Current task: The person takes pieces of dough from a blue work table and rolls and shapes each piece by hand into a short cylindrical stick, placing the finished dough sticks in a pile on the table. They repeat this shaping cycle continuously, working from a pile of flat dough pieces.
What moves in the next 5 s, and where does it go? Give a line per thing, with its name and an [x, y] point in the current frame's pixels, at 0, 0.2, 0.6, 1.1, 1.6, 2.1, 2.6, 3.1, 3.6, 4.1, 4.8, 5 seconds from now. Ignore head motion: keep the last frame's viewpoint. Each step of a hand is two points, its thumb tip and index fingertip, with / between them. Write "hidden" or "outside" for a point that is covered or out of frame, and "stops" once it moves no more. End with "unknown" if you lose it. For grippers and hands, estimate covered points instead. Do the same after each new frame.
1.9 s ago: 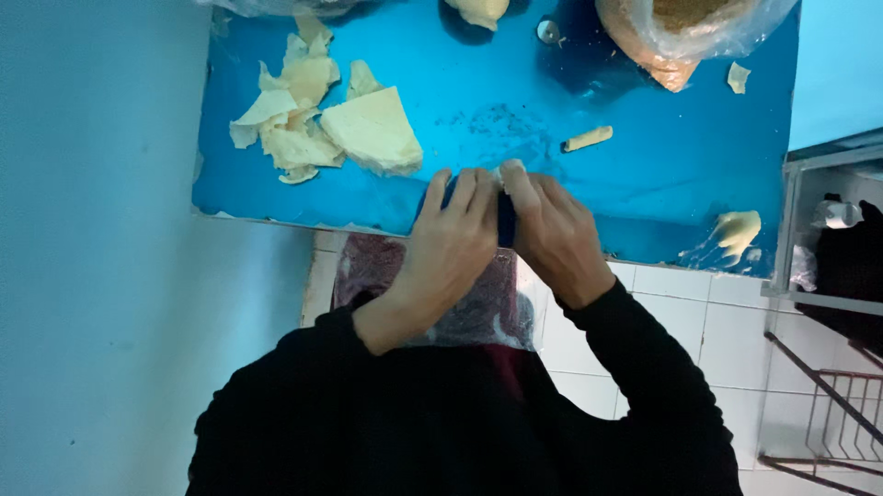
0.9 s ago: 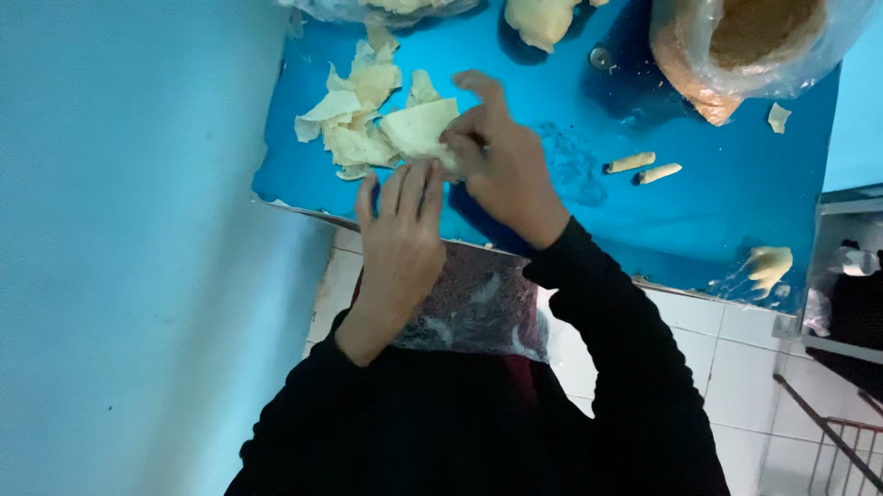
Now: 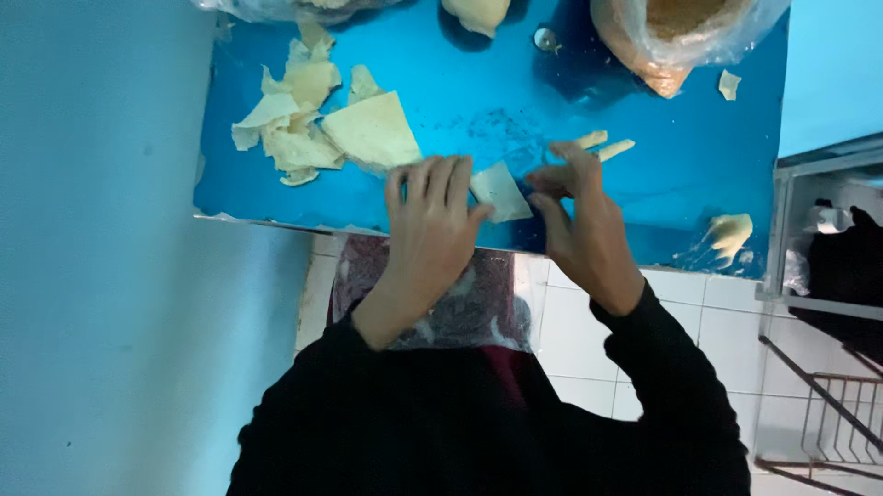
thin dough wrapper: [499, 193] [501, 195] [528, 218] [523, 190] [524, 186] [508, 187] [508, 208] stops
left hand: [489, 207]/[472, 169] [488, 185]/[480, 174] [516, 226]/[504, 194] [496, 240]/[503, 208] [502, 230]/[502, 202] [484, 226]/[488, 211] [482, 270]/[488, 241] [487, 257]/[493, 229] [490, 260]/[496, 231] [486, 259]/[495, 229] [467, 220]/[455, 197] [478, 221]/[464, 204]
right hand: [535, 199]/[551, 150] [520, 189]/[533, 126] [546, 209]/[563, 127] [573, 196]/[548, 149] [557, 212]/[586, 149] [552, 225]/[554, 170] [734, 321]/[713, 259] [562, 202]/[513, 179] [554, 195]/[522, 171] [729, 7]/outside [720, 0]/outside [662, 88]/[684, 57]

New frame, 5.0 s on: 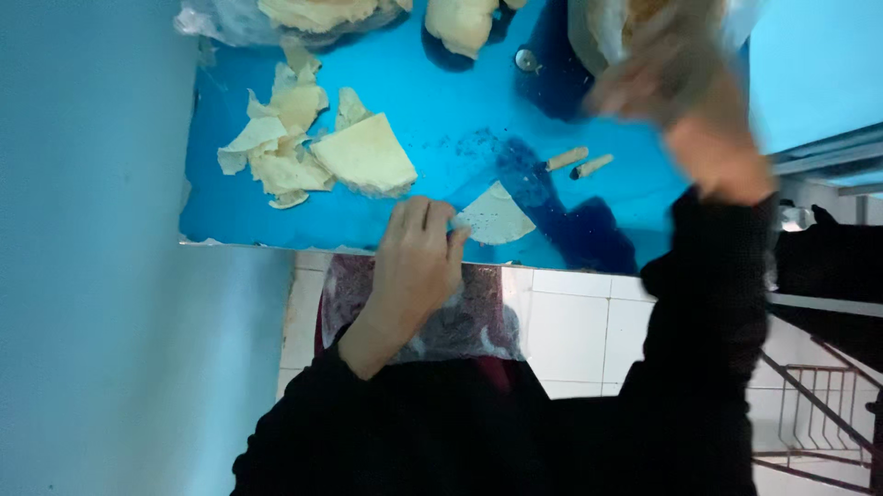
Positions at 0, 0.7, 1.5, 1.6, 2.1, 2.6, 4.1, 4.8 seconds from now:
thin dough wrapper: [494, 216] [493, 216] [498, 208] [499, 205] [492, 201] [491, 199] [580, 188] [580, 188]
thin dough wrapper: hidden hidden hidden hidden hidden hidden [360, 148] [391, 119]
left hand: [466, 233]/[451, 217] [460, 225]/[451, 225] [475, 241]/[488, 223] [476, 231]/[486, 217] [472, 241]/[483, 219] [477, 198]/[471, 188] [360, 200]/[358, 175] [375, 205]/[382, 160]
right hand: [634, 102]/[653, 74] [527, 229]/[538, 185] [521, 240]/[523, 182] [511, 247]/[517, 183] [508, 219]/[513, 172] [507, 206]/[511, 144] [387, 180]/[384, 134] [425, 125]/[435, 92]

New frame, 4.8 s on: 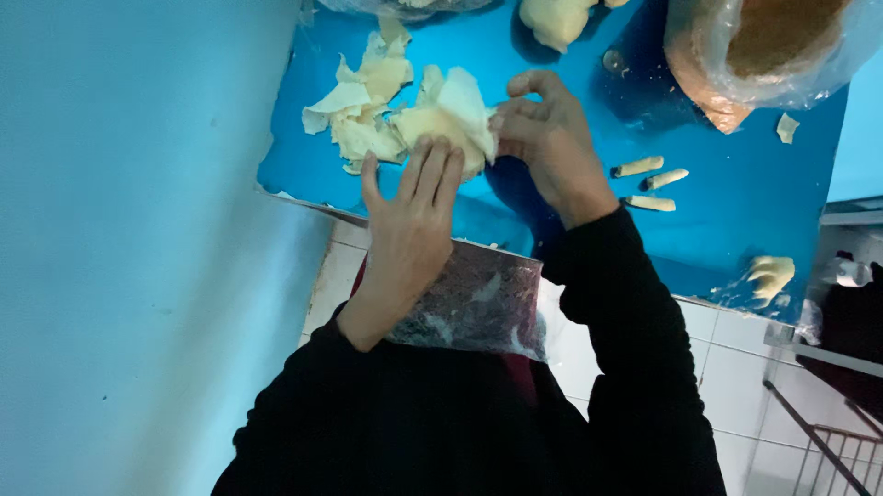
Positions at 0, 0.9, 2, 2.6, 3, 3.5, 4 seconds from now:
thin dough wrapper: [466, 110] [545, 208] [554, 212] stops
torn dough wrapper piece: hidden hidden [688, 110] [547, 224] [554, 229] stops
left hand: [436, 193]/[452, 149] [513, 261]/[531, 235] [515, 264]/[540, 232] [510, 257]/[524, 234] [512, 250]/[519, 238] [514, 250]/[525, 233] [512, 255]/[527, 236]
right hand: [501, 121]/[516, 89] [565, 220]/[588, 183] [711, 102]/[736, 76] [578, 256]/[579, 236] [773, 360]/[757, 306] [605, 225]/[564, 197] [608, 199]/[604, 194]

